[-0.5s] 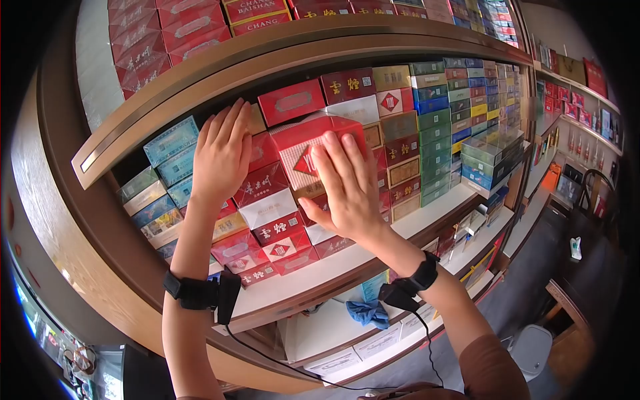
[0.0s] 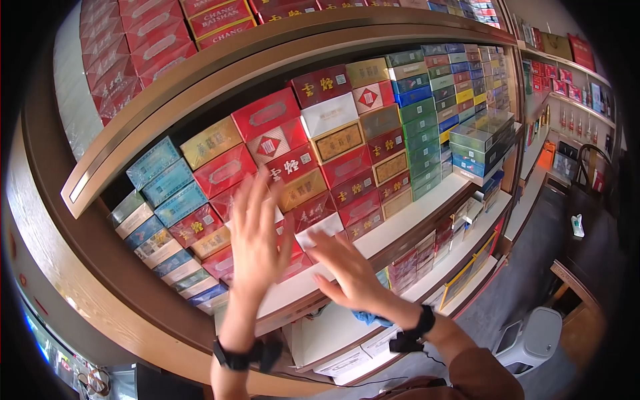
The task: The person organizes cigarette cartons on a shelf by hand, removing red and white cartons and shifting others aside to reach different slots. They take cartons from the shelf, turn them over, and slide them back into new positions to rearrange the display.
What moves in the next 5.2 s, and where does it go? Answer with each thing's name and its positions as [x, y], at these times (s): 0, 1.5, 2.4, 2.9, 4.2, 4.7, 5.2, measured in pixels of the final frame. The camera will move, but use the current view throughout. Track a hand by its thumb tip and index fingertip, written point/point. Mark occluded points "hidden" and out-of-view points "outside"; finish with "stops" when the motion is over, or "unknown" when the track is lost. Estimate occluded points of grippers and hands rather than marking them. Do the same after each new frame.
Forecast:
left hand: [283, 220]/[278, 182] [295, 312]/[291, 294] [300, 314]/[290, 294] [295, 319]/[290, 294] stops
right hand: [315, 279]/[308, 245] [359, 287]/[347, 267] [362, 290]/[349, 268] stops

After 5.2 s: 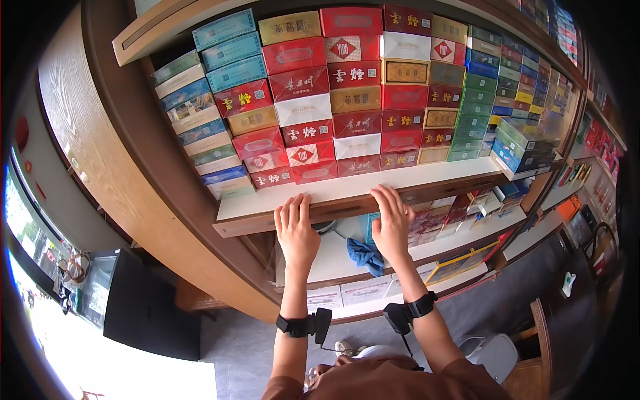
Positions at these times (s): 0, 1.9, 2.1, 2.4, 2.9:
red and white carton with diamond emblem: [310, 154] hidden hidden [196, 208] [261, 248]

